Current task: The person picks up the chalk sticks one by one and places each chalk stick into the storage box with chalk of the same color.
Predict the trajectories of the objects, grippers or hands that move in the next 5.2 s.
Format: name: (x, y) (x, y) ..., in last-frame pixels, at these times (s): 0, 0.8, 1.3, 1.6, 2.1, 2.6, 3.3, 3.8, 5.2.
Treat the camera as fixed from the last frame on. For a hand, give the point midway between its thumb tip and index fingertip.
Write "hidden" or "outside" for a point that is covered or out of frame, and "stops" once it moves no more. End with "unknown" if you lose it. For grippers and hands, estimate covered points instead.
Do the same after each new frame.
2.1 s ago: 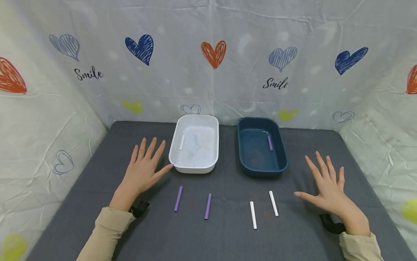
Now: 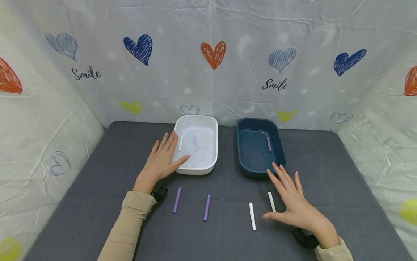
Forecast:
white chalk stick: (252, 217) (252, 217) (252, 217) (252, 214) (251, 212) (247, 206) (239, 193) (234, 185) (217, 155)
right hand: (252, 190) (237, 205) (235, 210) (234, 210) (234, 209) (229, 202) (224, 190) (220, 182) (203, 154)

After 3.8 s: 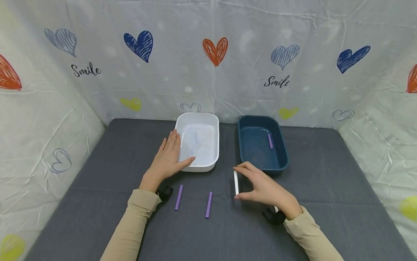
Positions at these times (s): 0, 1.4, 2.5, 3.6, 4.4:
white chalk stick: (236, 183) (218, 152) (203, 143) (198, 135) (194, 139)
right hand: (221, 180) (204, 152) (190, 142) (185, 133) (181, 139)

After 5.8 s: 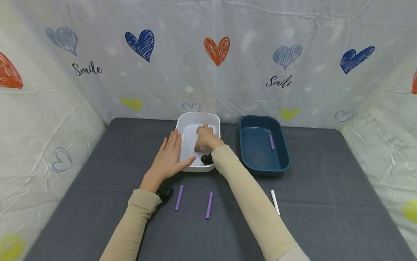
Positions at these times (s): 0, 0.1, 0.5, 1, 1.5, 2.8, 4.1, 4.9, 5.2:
right hand: (184, 141) (184, 140) (182, 138) (183, 135) (186, 135) (205, 140) (263, 161) (264, 177) (262, 181)

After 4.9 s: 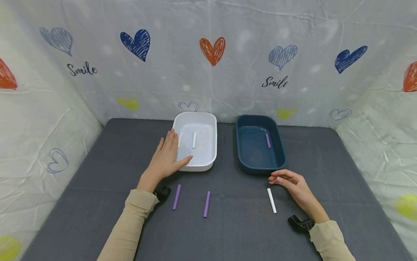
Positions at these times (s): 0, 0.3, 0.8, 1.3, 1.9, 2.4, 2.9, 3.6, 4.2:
white chalk stick: (272, 201) (272, 201) (272, 201) (271, 198) (272, 198) (272, 197) (272, 197) (271, 195) (260, 182)
right hand: (260, 176) (258, 180) (255, 194) (255, 194) (255, 194) (255, 194) (256, 193) (255, 191) (246, 180)

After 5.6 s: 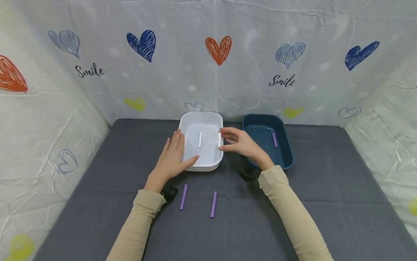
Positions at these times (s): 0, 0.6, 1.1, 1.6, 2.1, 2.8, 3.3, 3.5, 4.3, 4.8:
white chalk stick: (220, 139) (212, 135) (211, 133) (211, 131) hidden hidden hidden hidden hidden (216, 138)
right hand: (207, 138) (199, 134) (197, 131) (198, 133) (199, 136) (196, 136) (197, 140) (195, 140) (194, 143) (195, 153)

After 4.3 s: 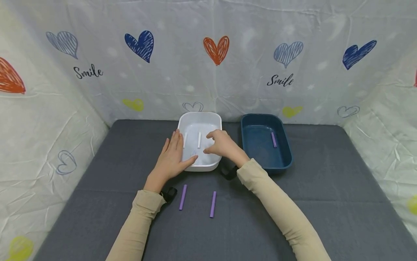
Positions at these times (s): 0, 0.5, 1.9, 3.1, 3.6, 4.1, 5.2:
right hand: (193, 143) (194, 153) (248, 153) (267, 160) stops

